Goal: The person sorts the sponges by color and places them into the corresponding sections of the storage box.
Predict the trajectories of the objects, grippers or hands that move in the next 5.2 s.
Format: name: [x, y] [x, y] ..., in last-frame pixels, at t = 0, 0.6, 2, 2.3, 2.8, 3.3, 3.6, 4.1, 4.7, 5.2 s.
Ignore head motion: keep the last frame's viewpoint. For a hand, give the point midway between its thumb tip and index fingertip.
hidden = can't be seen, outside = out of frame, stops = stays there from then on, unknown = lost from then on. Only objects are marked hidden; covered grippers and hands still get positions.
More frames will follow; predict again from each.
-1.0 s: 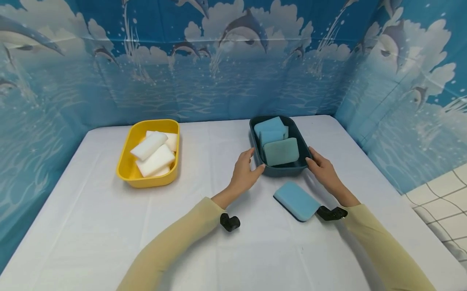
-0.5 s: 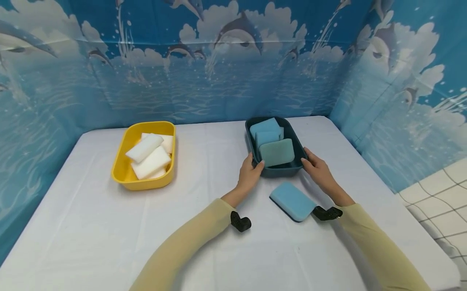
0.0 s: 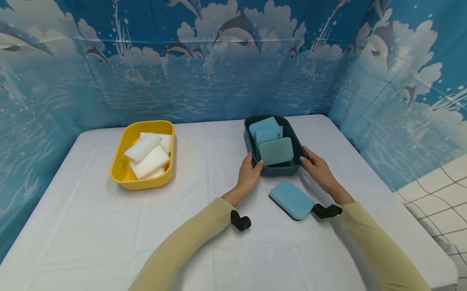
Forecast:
light blue sponge with dark underside: [292, 200] [292, 200] [293, 199] [296, 193] [296, 176] [303, 137] [296, 121] [289, 117] [285, 120] [283, 119]
right hand: [310, 151] [314, 172] [305, 200] [309, 195] [312, 176] [317, 137] [310, 121] [302, 117] [299, 120] [296, 119]

